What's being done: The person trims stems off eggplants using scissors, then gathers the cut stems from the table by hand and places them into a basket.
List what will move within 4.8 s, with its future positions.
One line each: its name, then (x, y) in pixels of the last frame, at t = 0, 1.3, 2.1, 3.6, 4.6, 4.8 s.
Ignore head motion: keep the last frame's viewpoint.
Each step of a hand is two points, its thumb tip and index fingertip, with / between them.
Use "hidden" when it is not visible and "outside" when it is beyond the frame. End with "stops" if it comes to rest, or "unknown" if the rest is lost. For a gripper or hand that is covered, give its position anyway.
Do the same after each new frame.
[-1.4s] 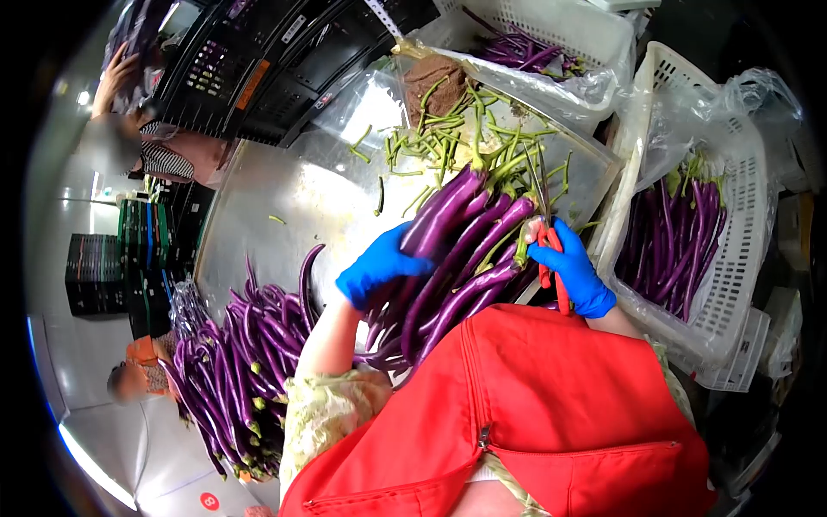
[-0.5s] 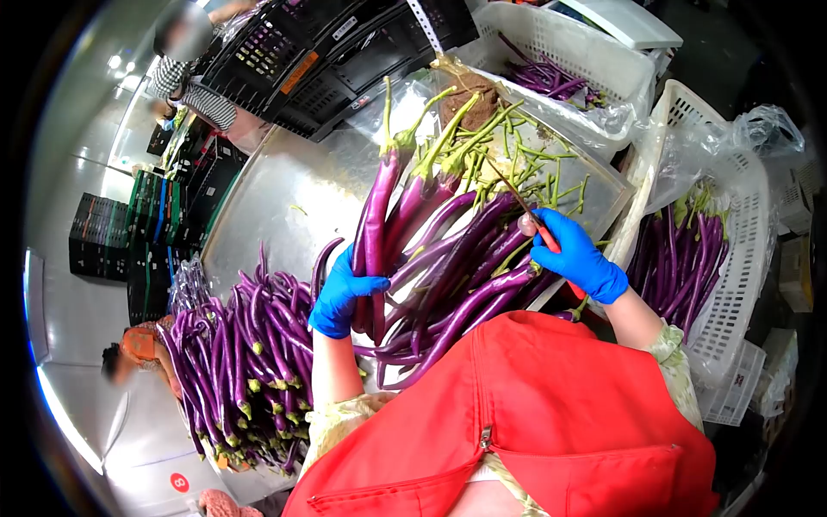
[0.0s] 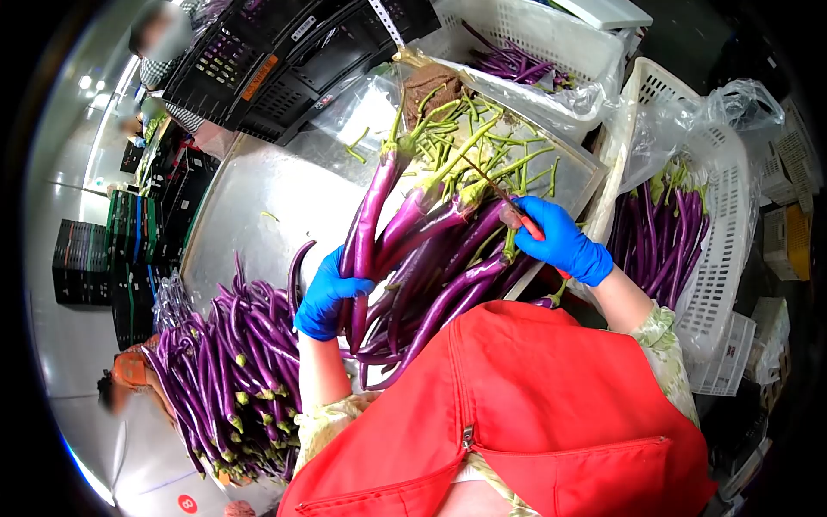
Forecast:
red-handled scissors: (516, 211) (516, 238) (507, 235) (515, 233) (495, 229) (516, 232)
bunch of purple eggplants: (385, 230) (394, 239) (397, 237) (408, 255) (393, 262) (333, 260)
left hand: (372, 287)/(374, 245) (392, 291)/(380, 253) (391, 294)/(382, 256) (387, 311)/(383, 268) (378, 310)/(371, 267) (336, 304)/(325, 265)
right hand: (516, 235)/(510, 210) (528, 273)/(517, 263) (515, 260)/(510, 253) (524, 268)/(508, 254) (496, 250)/(492, 239) (508, 247)/(502, 233)

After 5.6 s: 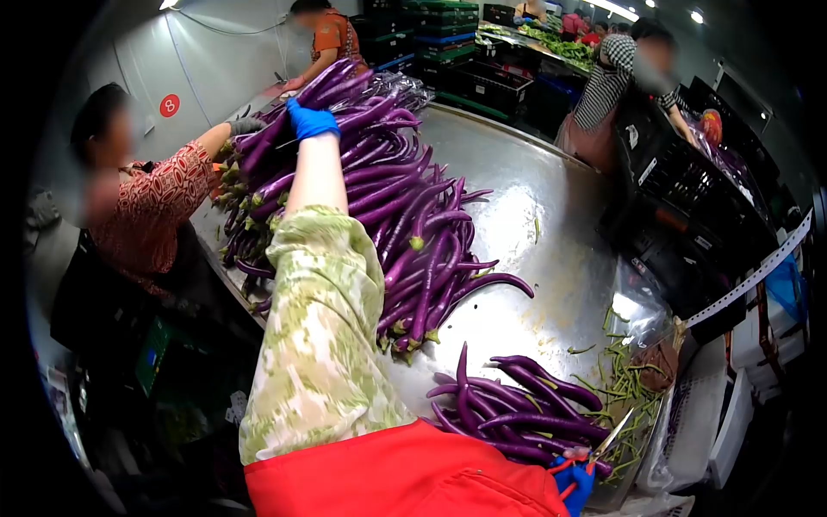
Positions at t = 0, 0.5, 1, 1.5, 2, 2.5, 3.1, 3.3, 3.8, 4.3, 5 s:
red-handled scissors: (589, 459) (583, 486) outside (602, 504) (596, 506) (587, 489) (591, 479) (590, 479) (595, 475) (610, 473) (600, 469)
bunch of purple eggplants: hidden (575, 399) (576, 385) (574, 381) (579, 414) (583, 367) (580, 389) (579, 384) (576, 399) (575, 406) (564, 419)
left hand: (290, 90)/(307, 78) (512, 174)/(527, 171) (568, 390)/(574, 379) (571, 391)/(573, 380) (567, 432)/(579, 424) (568, 386)/(577, 374) (557, 420)/(581, 394) (556, 418)/(579, 393) (551, 429)/(575, 405) (551, 439)/(574, 412) (542, 446)/(563, 423)
right hand: (577, 468)/(581, 451) (556, 502)/(560, 471) outside/(589, 506) (582, 507)/(588, 491) (577, 508)/(582, 492) (569, 501)/(584, 486) (574, 497)/(584, 481) (571, 497)/(579, 483) (578, 492)/(585, 481) (596, 490)/(606, 478) (588, 487)/(594, 482)

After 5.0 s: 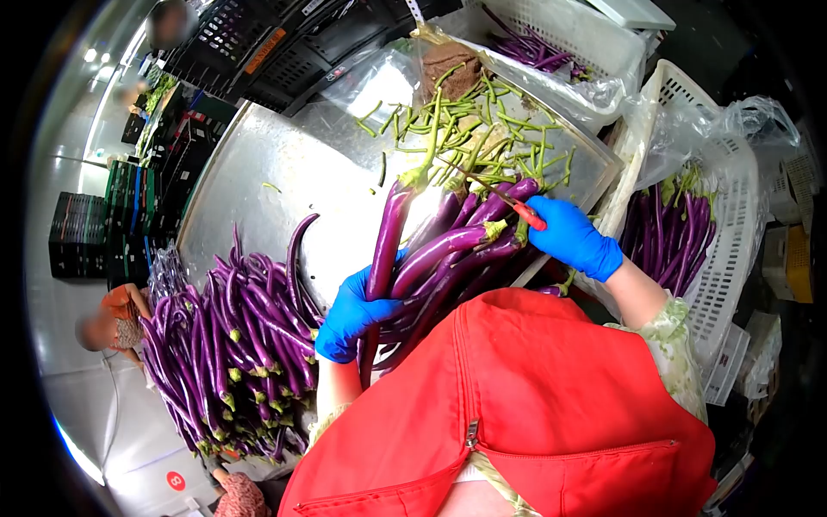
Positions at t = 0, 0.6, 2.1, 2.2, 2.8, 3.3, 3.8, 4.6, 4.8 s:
red-handled scissors: (514, 204) (513, 219) (475, 200) (470, 201) (574, 195) (572, 224) (556, 217) (532, 215) (529, 214)
bunch of purple eggplants: (402, 252) (401, 257) (145, 398) (154, 395) hidden hidden hidden hidden hidden
bunch of purple eggplants: hidden hidden hidden hidden (404, 250) (428, 196) (442, 192) (396, 193) (387, 212)
left hand: (402, 306)/(401, 259) (399, 309)/(398, 263) (135, 400)/(132, 381) (140, 399)/(138, 379) (332, 282)/(315, 239) (423, 237)/(402, 194) (429, 222)/(421, 181) (371, 238)/(369, 192) (365, 258)/(360, 209)
right hand: (532, 230)/(532, 216) (540, 270)/(522, 257) (478, 234)/(471, 227) (473, 236)/(467, 227) (559, 233)/(548, 217) (557, 252)/(548, 237) (542, 245)/(536, 231) (535, 244)/(534, 213) (532, 244)/(530, 214)

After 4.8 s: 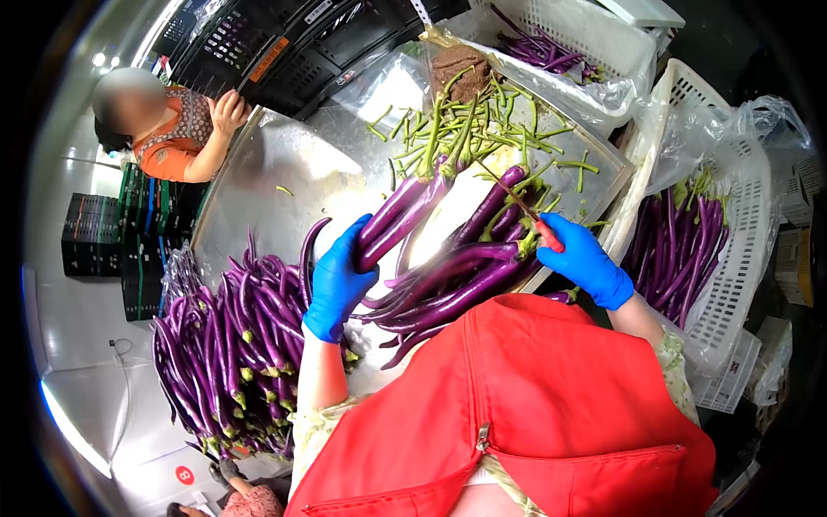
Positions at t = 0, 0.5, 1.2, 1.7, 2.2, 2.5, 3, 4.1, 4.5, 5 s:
red-handled scissors: (538, 221) (533, 233) (517, 227) (538, 212) (534, 216) (533, 217) (541, 199) (544, 204) (567, 215) (579, 223)
bunch of purple eggplants: (394, 220) (401, 239) (418, 257) (395, 255) (385, 253) (396, 259) (343, 267) hidden hidden hidden
bunch of purple eggplants: hidden hidden hidden hidden hidden hidden hidden (419, 228) (430, 205) (453, 220)
left hand: (374, 264)/(368, 216) (369, 278)/(366, 230) (385, 289)/(385, 242) (360, 292)/(359, 247) (355, 296)/(343, 249) (356, 298)/(354, 253) (337, 305)/(312, 259) (152, 368)/(149, 350) (426, 216)/(420, 204) (431, 259)/(433, 235)
right hand: (540, 252)/(538, 221) (545, 260)/(540, 246) (536, 250)/(527, 228) (546, 243)/(539, 221) (549, 247)/(542, 217) (548, 248)/(541, 218) (538, 225)/(531, 196) (533, 236)/(530, 212) (550, 243)/(552, 220) (559, 244)/(561, 224)

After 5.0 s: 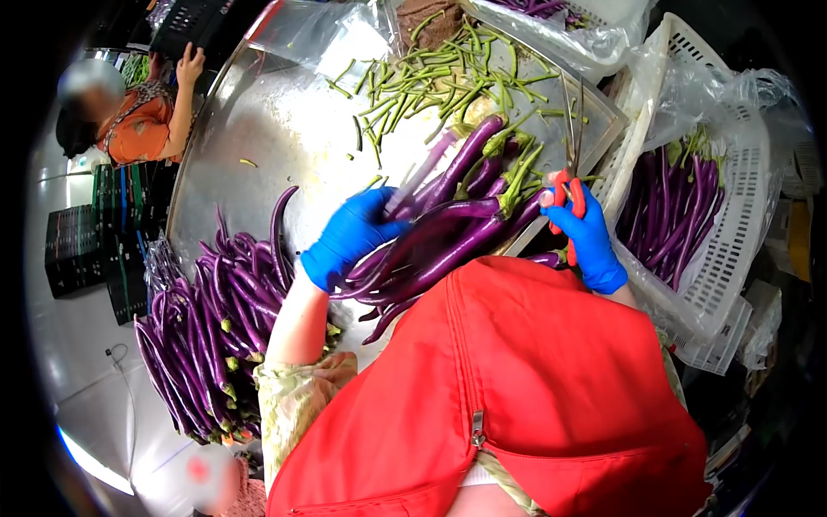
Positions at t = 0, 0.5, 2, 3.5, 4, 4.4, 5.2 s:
red-handled scissors: (571, 180) (563, 182) (558, 159) (465, 191) (483, 177) (478, 170) (495, 194)
bunch of purple eggplants: (424, 181) (419, 156) (167, 114) (327, 249) (333, 260) (362, 260) (344, 259)
curved purple eggplant: hidden hidden (349, 102) (463, 89) stops
left hand: (404, 226)/(404, 198) (418, 193)/(420, 177) (176, 65)/(207, 32) (314, 283)/(345, 269) (335, 312)/(365, 272) (367, 306)/(388, 269) (352, 294)/(367, 266)
right hand: (548, 203)/(550, 180) (544, 212)/(545, 183) (541, 201)/(536, 159) (481, 240)/(455, 215) (494, 213)/(476, 172) (491, 203)/(477, 175) (507, 225)/(489, 203)

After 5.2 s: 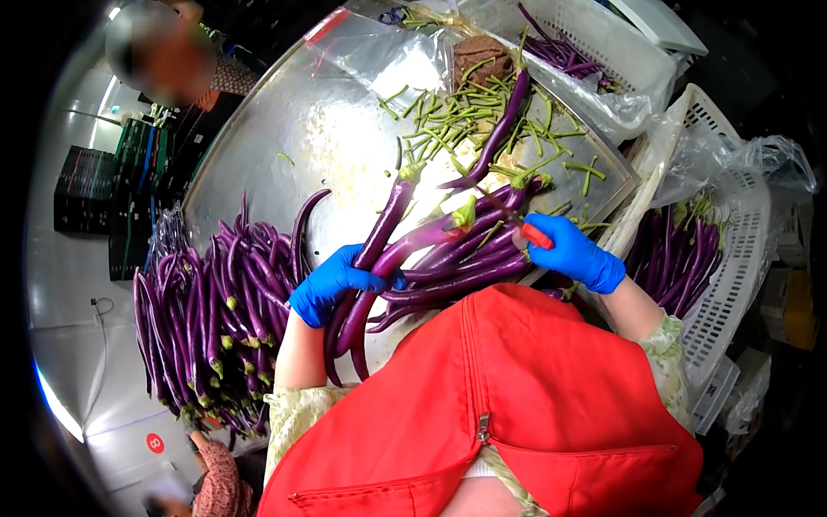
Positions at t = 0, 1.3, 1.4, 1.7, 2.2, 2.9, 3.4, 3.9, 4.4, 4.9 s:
red-handled scissors: (521, 225) (546, 191) (568, 191) (586, 202) (590, 219) (588, 230) (565, 236) (542, 213) (539, 214) (548, 216)
curved purple eggplant: (500, 136) (500, 136) (500, 136) (500, 136) (471, 131) hidden hidden hidden hidden hidden
bunch of purple eggplants: hidden (461, 224) (461, 224) (461, 224) (461, 224) (471, 223) (425, 188) (422, 195) (448, 211) (448, 221)
left hand: (381, 289)/(398, 268) (139, 300)/(141, 285) (182, 256)/(188, 240) (459, 142)/(456, 125) (449, 159)/(445, 153) (463, 255)/(465, 234) (413, 238)/(414, 203) (403, 246)/(400, 207) (416, 255)/(416, 217) (407, 251)/(416, 221)
right hand: (527, 253)/(514, 232) (528, 222)/(525, 199) (549, 221)/(546, 198) (565, 228)/(564, 208) (569, 242)/(569, 221) (568, 255)/(571, 232) (556, 267)/(558, 235) (543, 244)/(550, 207) (541, 236)/(545, 206) (562, 246)/(558, 215)

